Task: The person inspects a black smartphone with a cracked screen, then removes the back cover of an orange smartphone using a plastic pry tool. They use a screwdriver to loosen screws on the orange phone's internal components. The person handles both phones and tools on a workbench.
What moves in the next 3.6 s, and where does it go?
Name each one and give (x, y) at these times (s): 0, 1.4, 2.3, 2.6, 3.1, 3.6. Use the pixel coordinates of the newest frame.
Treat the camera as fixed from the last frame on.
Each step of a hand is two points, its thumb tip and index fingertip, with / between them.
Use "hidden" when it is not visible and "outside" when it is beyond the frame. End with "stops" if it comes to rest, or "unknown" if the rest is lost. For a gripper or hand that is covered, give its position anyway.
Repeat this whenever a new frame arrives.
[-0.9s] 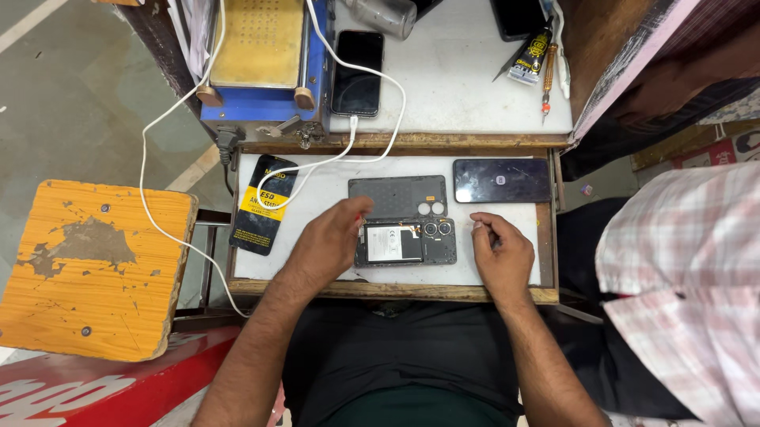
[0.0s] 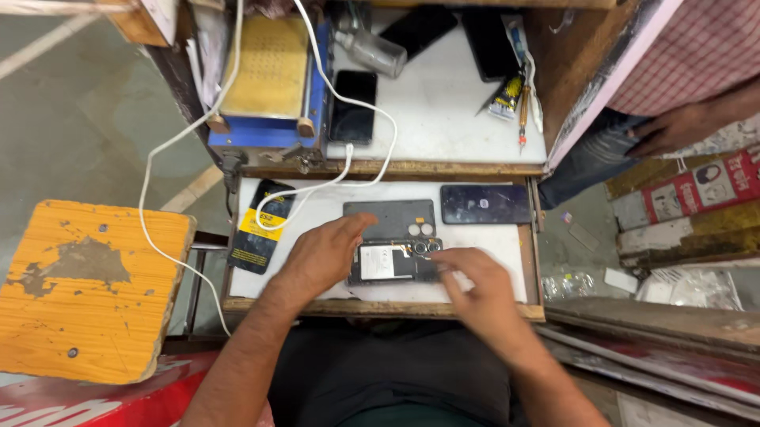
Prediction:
small red screwdriver: (356, 242) (342, 229) (299, 235) stops
left hand: (365, 238)/(371, 217) (356, 230)/(340, 205) (314, 228)/(284, 212) stops
right hand: (445, 266)/(433, 252) (365, 257)/(367, 239) (356, 252)/(356, 246) (361, 249)/(360, 241) (370, 225)/(376, 216) (434, 192)/(438, 185)

